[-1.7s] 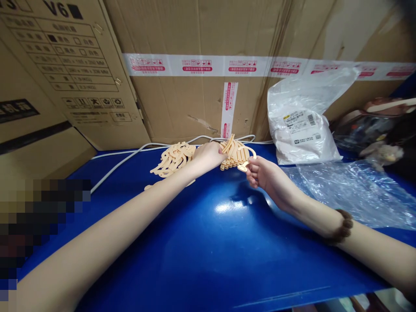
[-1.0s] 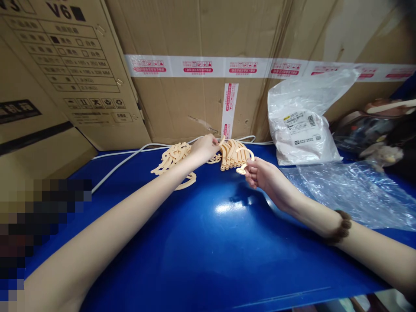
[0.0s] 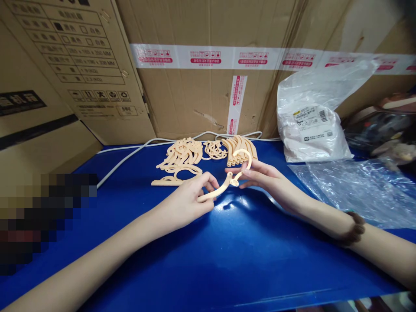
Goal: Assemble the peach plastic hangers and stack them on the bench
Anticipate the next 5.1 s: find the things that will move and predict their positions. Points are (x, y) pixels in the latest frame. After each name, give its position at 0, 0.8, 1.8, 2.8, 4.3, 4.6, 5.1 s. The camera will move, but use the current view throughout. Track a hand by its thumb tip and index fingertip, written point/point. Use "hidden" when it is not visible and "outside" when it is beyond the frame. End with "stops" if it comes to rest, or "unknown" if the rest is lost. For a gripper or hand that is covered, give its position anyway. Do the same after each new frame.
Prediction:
peach plastic hanger hook: (248, 161) (240, 172) (238, 179) (246, 174) (244, 178) (243, 171) (240, 179)
curved peach hanger arm: (213, 194) (201, 202) stops
left hand: (212, 201)/(218, 193) (224, 197)/(213, 205) (225, 209)/(217, 212) (222, 202)/(221, 196) (228, 208)/(228, 198) (222, 201)/(228, 190) (223, 206)/(231, 191)
right hand: (241, 171)/(233, 170) (236, 184)/(229, 183) (236, 188)/(231, 178) (237, 185)/(236, 171) (241, 189)/(227, 163) (240, 182)/(230, 161) (237, 189)/(225, 170)

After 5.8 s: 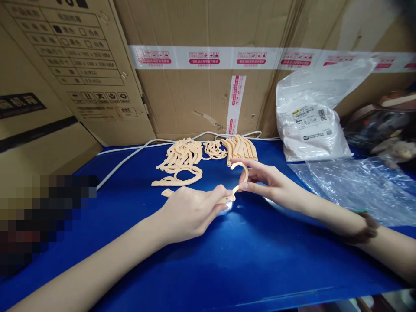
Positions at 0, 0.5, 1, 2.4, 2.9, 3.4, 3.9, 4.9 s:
peach plastic hanger hook: (244, 173) (245, 174) (246, 169) (241, 183) (240, 182) (244, 176) (244, 175) (227, 170)
curved peach hanger arm: (200, 202) (200, 203) (195, 198) (204, 207) (202, 207) (200, 204) (198, 202) (201, 214)
left hand: (224, 205)/(225, 200) (222, 201)/(225, 196) (219, 195)/(222, 186) (227, 215)/(235, 202) (227, 217)/(233, 208) (223, 207)/(225, 202) (223, 203)/(224, 195) (227, 195)/(218, 203)
right hand: (240, 187)/(228, 164) (239, 189)/(226, 164) (241, 181)/(234, 162) (238, 194)/(229, 178) (237, 195)/(231, 182) (238, 189)/(232, 175) (238, 188)/(230, 167) (250, 150)/(248, 151)

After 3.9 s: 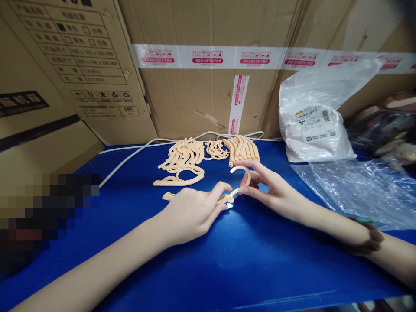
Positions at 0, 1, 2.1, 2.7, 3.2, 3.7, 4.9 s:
peach plastic hanger hook: (247, 176) (230, 170) (225, 173) (222, 171) (224, 168) (220, 163) (224, 169)
curved peach hanger arm: (200, 202) (203, 214) (199, 220) (201, 219) (201, 216) (200, 209) (199, 214)
curved peach hanger arm: hidden (253, 147) (255, 146) (239, 183) (245, 179) (241, 186) (236, 196)
left hand: (226, 204)/(227, 196) (230, 196)/(220, 204) (230, 193)/(232, 197) (230, 194)/(234, 198) (228, 190)/(233, 193) (223, 181)/(228, 185) (226, 186)/(230, 192)
right hand: (242, 189)/(233, 167) (254, 151)/(251, 151) (250, 145)/(252, 142) (246, 180)/(236, 177) (243, 183)/(255, 193) (240, 193)/(237, 193) (239, 199)/(226, 192)

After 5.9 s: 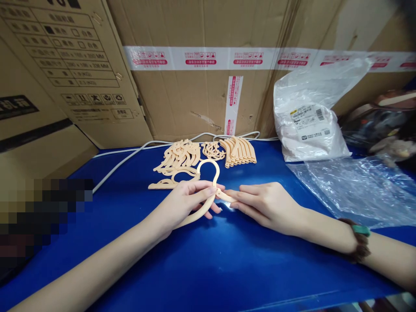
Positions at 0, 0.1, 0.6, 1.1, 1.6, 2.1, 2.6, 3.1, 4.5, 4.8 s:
peach plastic hanger hook: (215, 167) (215, 167) (219, 170) (222, 176) (226, 173) (226, 176) (229, 182) (231, 182) stops
curved peach hanger arm: (196, 216) (196, 216) (198, 216) (203, 214) (199, 203) (198, 203) (206, 215) (228, 217) (232, 207) (227, 207)
curved peach hanger arm: (230, 199) (230, 200) (231, 201) (233, 202) (237, 189) (235, 175) (235, 182) (230, 172) (227, 180) (228, 180)
left hand: (221, 189)/(225, 191) (221, 189)/(226, 191) (222, 190)/(229, 191) (224, 194)/(217, 215) (224, 199)/(212, 210) (223, 198)/(208, 210) (226, 218)/(220, 219) (225, 224)/(234, 216) (201, 157)/(199, 161) (180, 143)/(172, 147)
right hand: (235, 205)/(226, 198) (235, 206)/(227, 199) (234, 206)/(227, 202) (235, 207)/(238, 213) (238, 198)/(232, 179) (239, 210)/(226, 200) (236, 206)/(228, 199) (240, 185)/(246, 189) (241, 183)/(240, 187) (233, 207)/(227, 199)

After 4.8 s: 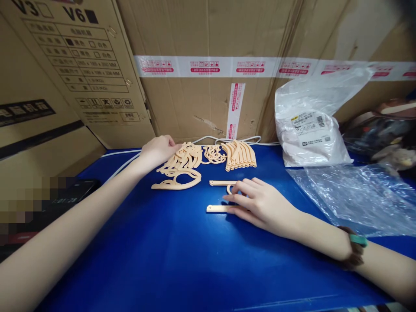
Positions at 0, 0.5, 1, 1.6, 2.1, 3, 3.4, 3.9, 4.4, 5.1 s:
peach plastic hanger hook: (229, 188) (229, 186) (235, 185) (237, 183) (238, 181) (240, 177) (239, 178) (240, 179) (238, 182) (237, 187)
curved peach hanger arm: (226, 209) (226, 210) (228, 208) (231, 204) (229, 203) (230, 199) (230, 202) stops
curved peach hanger arm: (227, 183) (229, 179) (239, 178) (242, 177) (242, 174) (245, 170) (244, 170) (244, 172) (243, 175) (242, 181)
notched peach hanger end piece: (174, 154) (174, 154) (172, 136) (210, 184) (210, 198) (204, 198) (207, 200) (209, 205) (212, 208) (213, 209)
left hand: (182, 146)/(175, 150) (183, 152)/(173, 157) (171, 122)/(167, 128) (210, 188)/(215, 187) (215, 199)/(211, 207) (208, 200)/(202, 210) (211, 200)/(206, 212) (222, 214)/(205, 215) (215, 209)/(206, 211) (213, 205)/(204, 212)
right hand: (230, 210)/(226, 201) (230, 214)/(232, 216) (233, 213)/(234, 213) (235, 210)/(229, 207) (231, 207)/(221, 199) (234, 204)/(225, 196) (233, 207)/(226, 200) (231, 208)/(230, 203) (231, 211)/(237, 210) (229, 212)/(238, 214)

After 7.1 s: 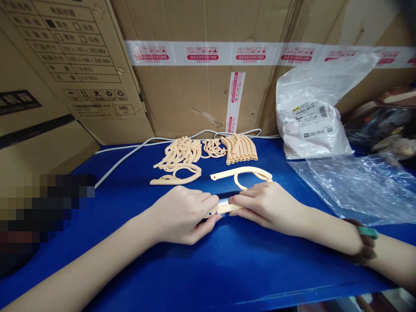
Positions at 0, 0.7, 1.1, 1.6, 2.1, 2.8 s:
peach plastic hanger hook: (237, 179) (233, 170) (233, 179) (236, 175) (236, 171) (238, 168)
curved peach hanger arm: (230, 208) (228, 190) (231, 192) (240, 205) (232, 209) (232, 207)
curved peach hanger arm: (240, 170) (234, 164) (229, 172) (235, 167) (238, 162) (241, 161)
notched peach hanger end piece: (209, 212) (203, 197) (202, 197) (207, 205) (216, 188) (219, 189)
left hand: (218, 214)/(206, 218) (210, 194)/(201, 200) (208, 196)/(200, 202) (198, 210)/(210, 209) (204, 192)/(212, 202) (213, 210)/(211, 207)
right hand: (233, 212)/(240, 212) (239, 191)/(240, 185) (243, 180)/(240, 180) (245, 178)/(240, 179) (246, 178)/(242, 178) (247, 176)/(242, 175)

